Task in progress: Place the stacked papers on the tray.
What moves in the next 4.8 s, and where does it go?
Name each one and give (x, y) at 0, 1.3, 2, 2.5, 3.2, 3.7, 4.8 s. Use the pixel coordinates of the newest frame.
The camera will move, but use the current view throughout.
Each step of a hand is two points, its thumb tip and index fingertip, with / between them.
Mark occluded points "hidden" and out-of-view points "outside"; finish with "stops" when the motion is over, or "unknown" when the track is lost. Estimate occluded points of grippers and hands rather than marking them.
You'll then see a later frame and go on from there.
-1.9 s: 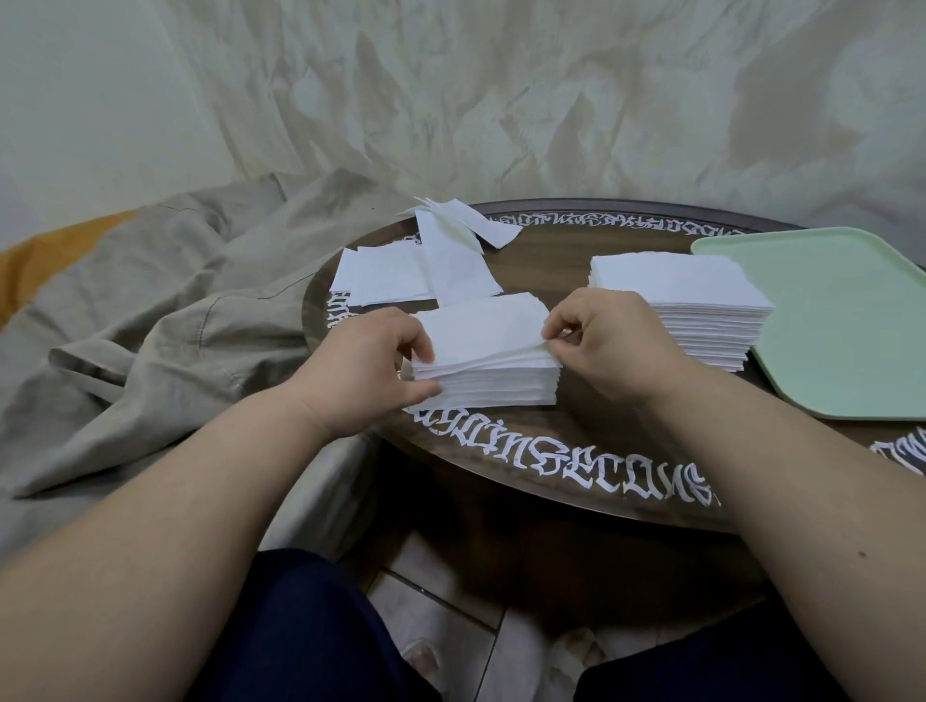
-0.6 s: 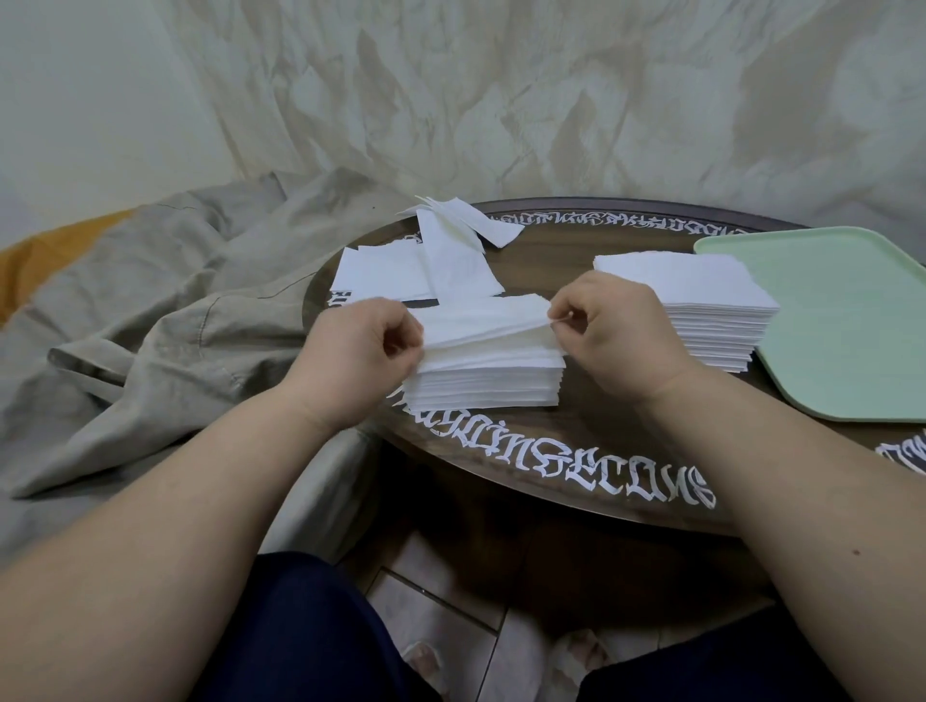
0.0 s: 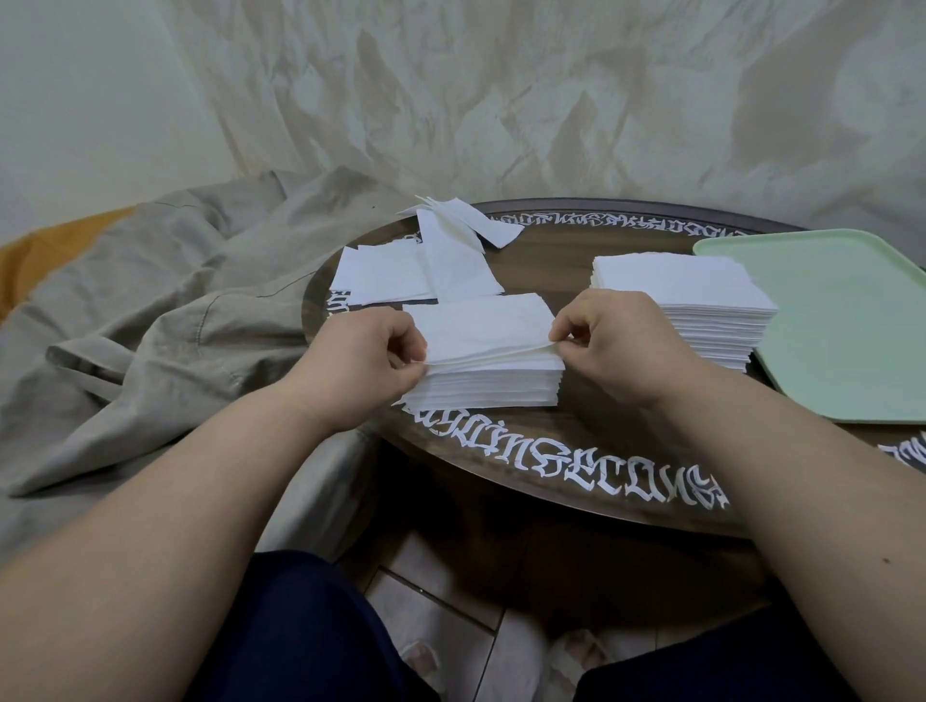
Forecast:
left hand: (418, 366)/(416, 366) (416, 354)/(417, 360) (403, 357)/(405, 356) (418, 379)/(412, 361) (423, 343)/(421, 332) (410, 350)/(421, 336) (409, 337)/(413, 333)
right hand: (558, 333)/(550, 336) (517, 355)/(524, 334) (539, 344)/(535, 342) (519, 371)/(533, 357) (537, 329)/(533, 322) (545, 342)/(546, 345) (524, 353)/(538, 347)

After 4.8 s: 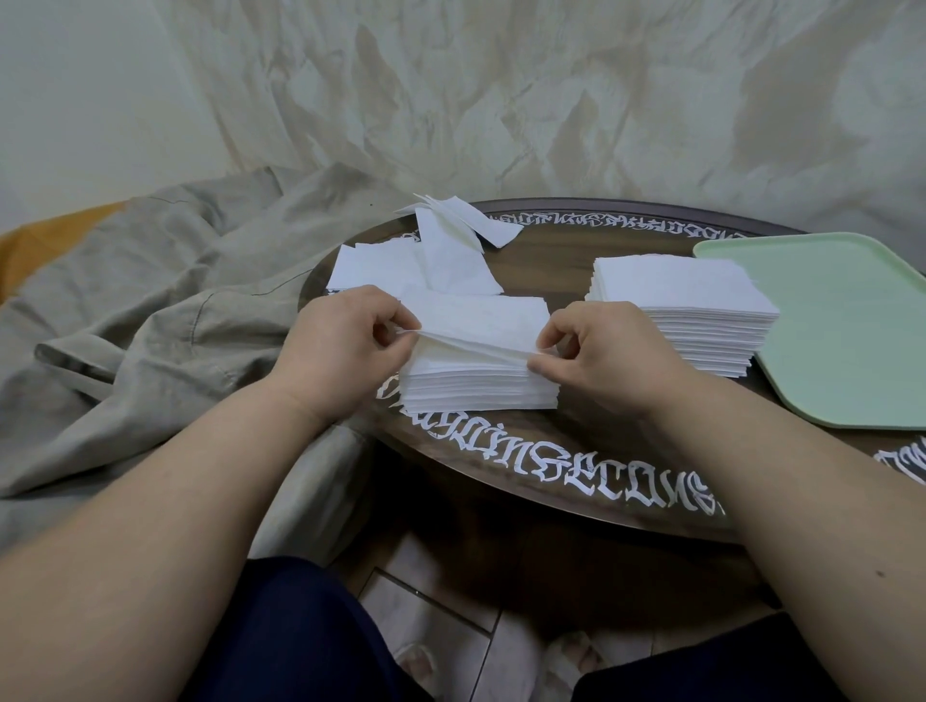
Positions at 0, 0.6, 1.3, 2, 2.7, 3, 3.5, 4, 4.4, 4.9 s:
bunch of white paper napkins: (456, 246) (456, 246) (456, 246) (456, 246) (456, 246) (456, 246) (454, 253) (435, 246) (432, 173) (421, 196)
left hand: (408, 339)/(412, 334) (422, 364)/(413, 355) (413, 343)/(413, 317) (467, 318)/(471, 279) (467, 355)/(459, 310) (428, 271)/(417, 229) (437, 231)/(414, 202) (402, 222)/(409, 225) (421, 129)/(428, 143) (397, 216)/(399, 196)
right hand: (525, 356)/(538, 350) (537, 349)/(537, 352) (531, 371)/(544, 358) (492, 330)/(496, 279) (483, 376)/(497, 316) (486, 274)/(493, 219) (448, 230)/(475, 215) (479, 209)/(468, 207) (476, 241)/(448, 203) (557, 205)/(534, 234)

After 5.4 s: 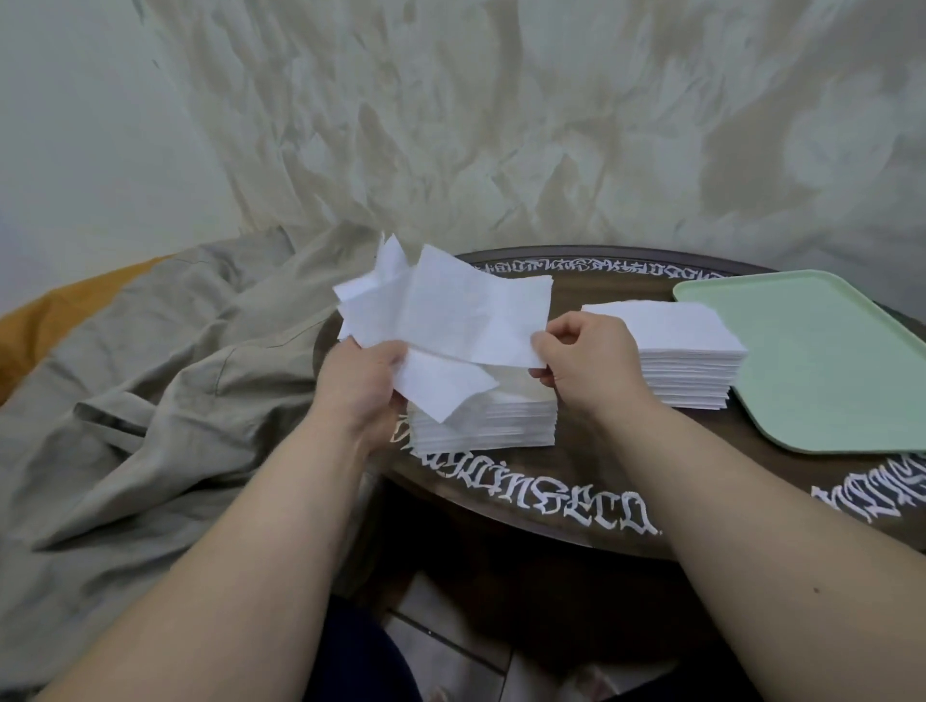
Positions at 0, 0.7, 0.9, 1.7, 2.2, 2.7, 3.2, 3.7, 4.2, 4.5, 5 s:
bunch of white paper napkins: (427, 321) (365, 321) (417, 346) (467, 356) (474, 337) (478, 350) (465, 375) (478, 326) (509, 342) (483, 377) (500, 373)
left hand: (405, 355)/(410, 325) (362, 321)/(361, 309) (407, 337)/(411, 314) (416, 336)/(437, 336) (425, 335)/(448, 323) (454, 340)/(454, 340) (391, 316)/(423, 343) (440, 362)/(443, 335) (433, 381)/(429, 381) (401, 347)/(415, 377) (423, 371)/(411, 355)
right hand: (539, 330)/(534, 343) (543, 370)/(552, 381) (539, 318)/(540, 338) (531, 328)/(530, 327) (524, 352)/(523, 369) (531, 348)/(521, 345) (497, 406)/(501, 382) (544, 340)/(535, 338) (581, 306)/(565, 306) (547, 385)/(532, 387) (579, 355)/(564, 358)

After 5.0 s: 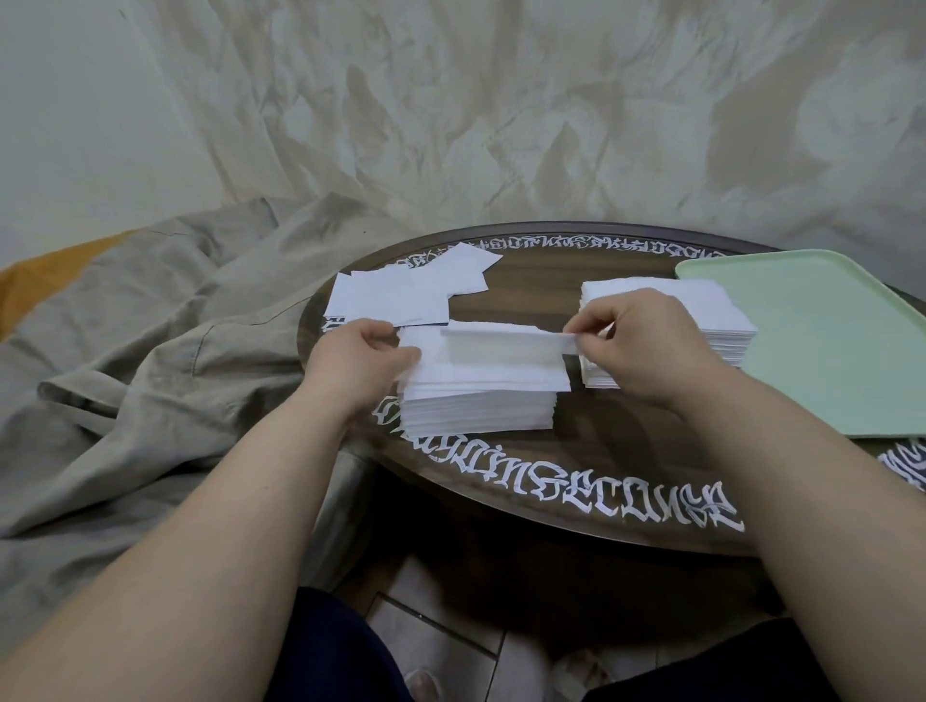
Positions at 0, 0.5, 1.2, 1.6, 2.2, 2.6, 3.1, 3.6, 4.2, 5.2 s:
bunch of white paper napkins: (496, 350) (495, 349) (478, 343) (467, 349) (470, 355) (466, 355) (466, 355) (465, 355) (469, 351) (491, 353)
left hand: (413, 347)/(401, 331) (440, 333)/(426, 329) (404, 354)/(420, 355) (381, 370)/(403, 365) (385, 381)/(408, 381) (381, 382)/(405, 380) (376, 385)/(404, 380) (417, 390)/(409, 364) (410, 378)/(406, 370) (417, 370)/(427, 357)
right hand: (581, 331)/(565, 335) (560, 360)/(557, 364) (541, 347)/(532, 350) (537, 358)/(529, 364) (538, 373)/(531, 377) (521, 380)/(520, 377) (525, 378)/(524, 383) (522, 371)/(515, 376) (535, 358)/(527, 361) (558, 368)/(553, 375)

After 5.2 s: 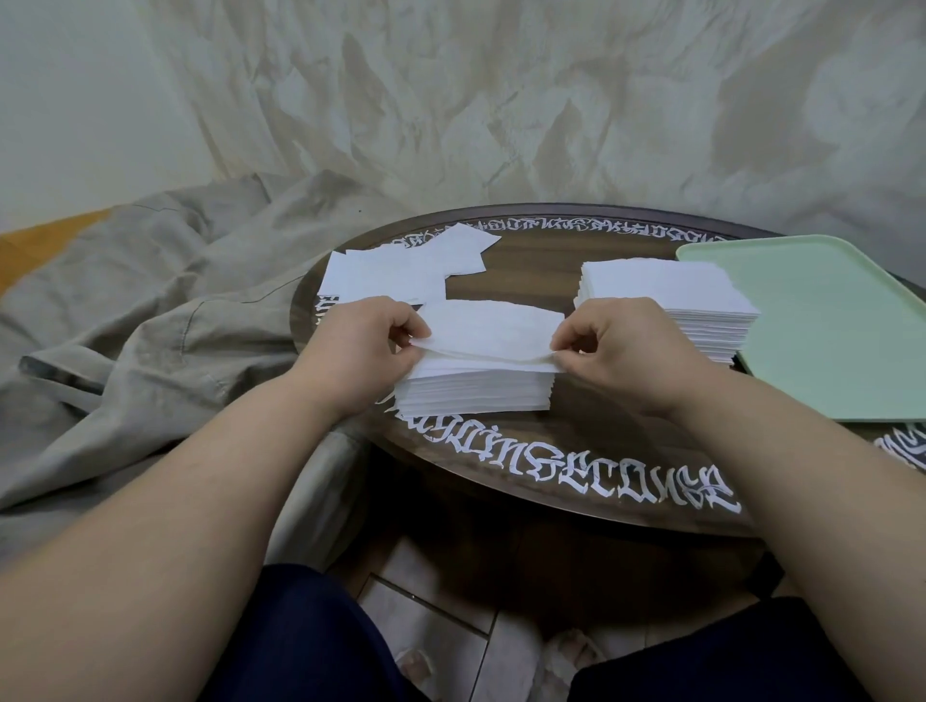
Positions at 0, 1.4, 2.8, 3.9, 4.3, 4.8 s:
bunch of white paper napkins: (489, 331) (483, 334) (475, 332) stops
left hand: (413, 348)/(424, 335) (421, 362)/(417, 359) (414, 346)/(422, 345) (419, 369)/(402, 347) (417, 370)/(400, 363) (422, 365)/(395, 369)
right hand: (557, 347)/(552, 355) (552, 342)/(542, 336) (521, 356)/(528, 341) (534, 354)/(554, 345) (537, 343)/(548, 340) (536, 350)/(534, 355)

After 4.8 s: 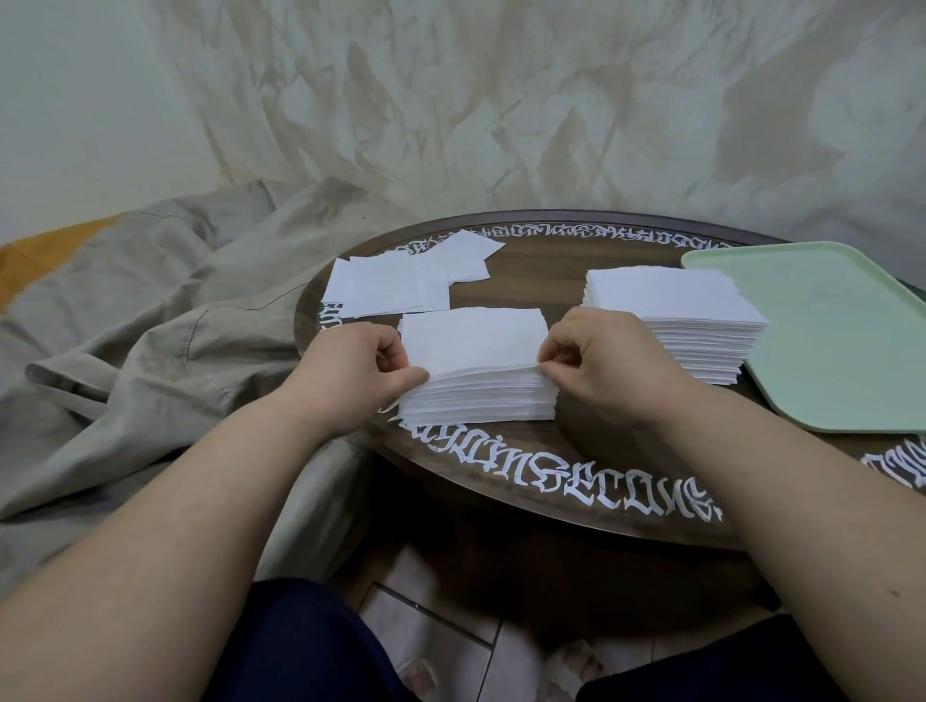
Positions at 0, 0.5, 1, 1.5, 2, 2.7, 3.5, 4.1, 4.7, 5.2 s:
flat white paper napkins: (386, 284) (386, 284) (386, 284) (386, 284) (407, 279) (405, 278) (439, 193) (412, 254) (357, 218) (469, 229)
white paper napkin: (464, 256) (464, 256) (464, 256) (464, 256) (459, 255) (470, 232) (506, 113) (569, 237) (481, 330) (481, 330)
left hand: (425, 374)/(399, 378) (457, 362)/(474, 337) (417, 312)/(421, 279) (398, 288)/(382, 265) (409, 287)/(386, 266) (423, 309)/(404, 270) (409, 208)/(411, 199) (345, 243)/(354, 249) (299, 191)/(297, 188) (395, 225)/(398, 230)
right hand: (541, 359)/(539, 364) (513, 363)/(508, 369) (505, 293)/(494, 274) (455, 249)/(477, 233) (460, 259)/(466, 243) (490, 247)/(487, 247) (506, 197)/(499, 180) (622, 230)/(618, 226) (505, 262)/(520, 221) (554, 229)/(546, 236)

